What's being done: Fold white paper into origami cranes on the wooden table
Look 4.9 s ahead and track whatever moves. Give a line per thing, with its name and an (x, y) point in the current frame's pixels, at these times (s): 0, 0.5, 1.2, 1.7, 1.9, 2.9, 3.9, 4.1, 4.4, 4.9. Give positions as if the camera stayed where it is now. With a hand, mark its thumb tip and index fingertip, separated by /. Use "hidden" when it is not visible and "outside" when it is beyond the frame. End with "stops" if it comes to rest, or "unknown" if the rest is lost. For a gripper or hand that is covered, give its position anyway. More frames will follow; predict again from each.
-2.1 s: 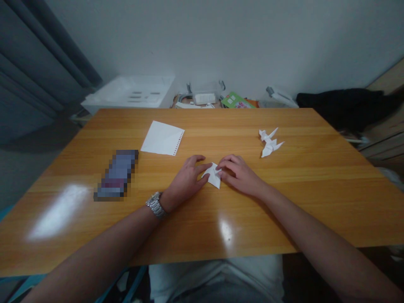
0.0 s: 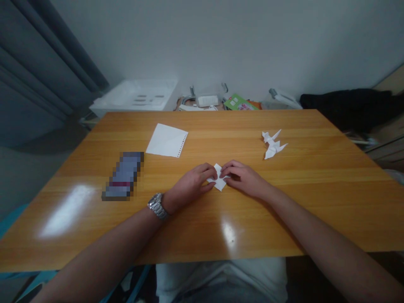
partly folded white origami paper: (219, 178) (220, 177) (220, 177) (218, 176) (218, 176) (219, 170) (217, 164) (217, 165) (220, 171) (223, 174)
left hand: (215, 183)/(217, 181) (217, 185)/(218, 184) (216, 179)/(217, 178) (214, 178)/(217, 171) (213, 176)/(217, 172) (214, 166)/(213, 167) (214, 160)/(218, 157) (216, 161)/(215, 158) (214, 166)/(209, 162) (215, 169)/(213, 166)
right hand: (226, 179)/(222, 180) (226, 179)/(221, 179) (224, 184)/(219, 177) (224, 180)/(219, 178) (224, 178)/(218, 172) (223, 168)/(225, 170) (220, 169)/(225, 165) (220, 169)/(227, 165) (223, 171)/(226, 168) (229, 172)/(223, 166)

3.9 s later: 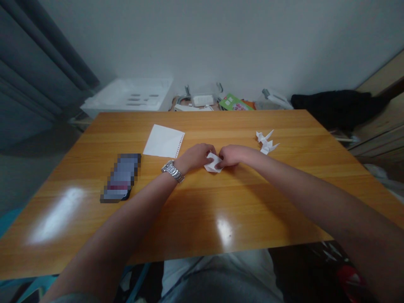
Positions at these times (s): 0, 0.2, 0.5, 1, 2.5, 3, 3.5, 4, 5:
partly folded white origami paper: (213, 163) (214, 165) (217, 170) (220, 173) (219, 172) (220, 172) (220, 172) (220, 179) (221, 181)
left hand: (211, 160)/(215, 157) (212, 161)/(211, 157) (211, 165)/(206, 162) (211, 169)/(210, 166) (220, 166)/(220, 164) (216, 171)/(218, 167) (216, 169)/(216, 162) (219, 171)/(216, 172) (218, 170)/(216, 173)
right hand: (217, 168)/(221, 164) (217, 168)/(223, 164) (219, 170)/(222, 167) (226, 171)/(220, 165) (224, 169)/(221, 166) (224, 170)/(225, 168) (222, 170)/(223, 165) (222, 171)/(223, 171) (226, 169)/(223, 170)

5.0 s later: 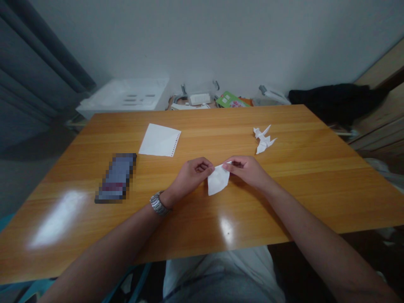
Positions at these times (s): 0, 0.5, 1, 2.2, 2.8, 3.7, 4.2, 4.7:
left hand: (215, 168)/(213, 171) (215, 171)/(213, 173) (217, 172)/(216, 176) (220, 174)/(216, 164) (215, 173)/(218, 164) (213, 166)/(215, 163) (211, 163)/(212, 161) (213, 165)/(209, 162)
right hand: (223, 166)/(221, 168) (223, 167)/(221, 172) (222, 167)/(224, 178) (225, 163)/(222, 168) (221, 169)/(220, 172) (218, 174)/(216, 172) (216, 177)/(217, 179) (214, 178)/(215, 178)

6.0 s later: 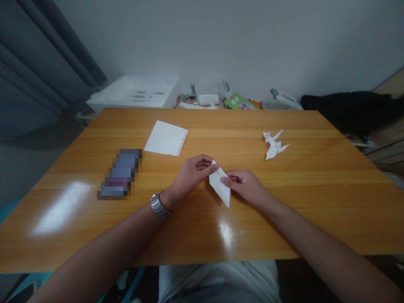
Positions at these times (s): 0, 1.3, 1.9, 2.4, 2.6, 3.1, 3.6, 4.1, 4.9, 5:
partly folded white origami paper: (220, 183) (220, 185) (221, 185) (222, 186) (220, 183) (223, 181) (223, 182) (224, 183) (229, 177) (229, 177)
left hand: (221, 166)/(216, 166) (218, 160)/(218, 167) (221, 165)/(216, 169) (224, 173)/(220, 175) (221, 169)/(215, 172) (218, 171)/(219, 170) (221, 173)/(220, 175) (223, 174)/(222, 175) (218, 170)/(215, 174) (218, 170)/(214, 175)
right hand: (221, 179)/(218, 184) (220, 182)/(220, 187) (220, 182)/(220, 187) (223, 181)/(221, 187) (222, 179)/(221, 182) (227, 174)/(227, 180) (226, 176)/(226, 182) (226, 175)/(225, 181) (232, 169)/(231, 174) (231, 169)/(231, 174)

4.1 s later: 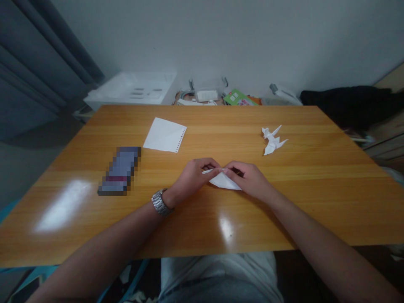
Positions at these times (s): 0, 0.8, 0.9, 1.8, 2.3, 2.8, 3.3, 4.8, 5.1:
left hand: (222, 170)/(220, 172) (216, 166)/(213, 170) (216, 166)/(213, 171) (222, 175)/(220, 177) (217, 169)/(216, 171) (221, 174)/(219, 175) (220, 173)/(218, 173) (218, 168)/(219, 162) (216, 166)/(217, 165)
right hand: (224, 171)/(224, 177) (230, 165)/(230, 170) (230, 165)/(229, 170) (225, 173)/(224, 178) (229, 169)/(228, 170) (225, 173)/(224, 174) (229, 170)/(228, 174) (228, 170)/(221, 167) (227, 169)/(223, 164)

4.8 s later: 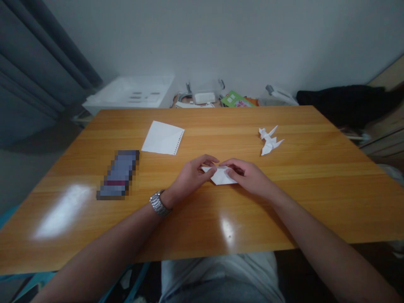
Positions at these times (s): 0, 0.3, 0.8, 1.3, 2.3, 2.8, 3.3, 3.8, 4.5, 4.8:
left hand: (216, 169)/(218, 163) (214, 167)/(215, 166) (216, 169)/(218, 164) (217, 167)/(219, 163) (218, 168)/(217, 161) (218, 165)/(215, 167) (222, 171)/(218, 170) (222, 175)/(218, 169) (222, 176)/(220, 167) (223, 177)/(221, 171)
right hand: (226, 171)/(220, 169) (226, 170)/(221, 165) (227, 167)/(222, 164) (229, 166)/(224, 161) (225, 168)/(223, 169) (227, 166)/(224, 164) (226, 167)/(224, 167) (229, 163)/(226, 165) (234, 157)/(230, 163) (234, 159)/(231, 163)

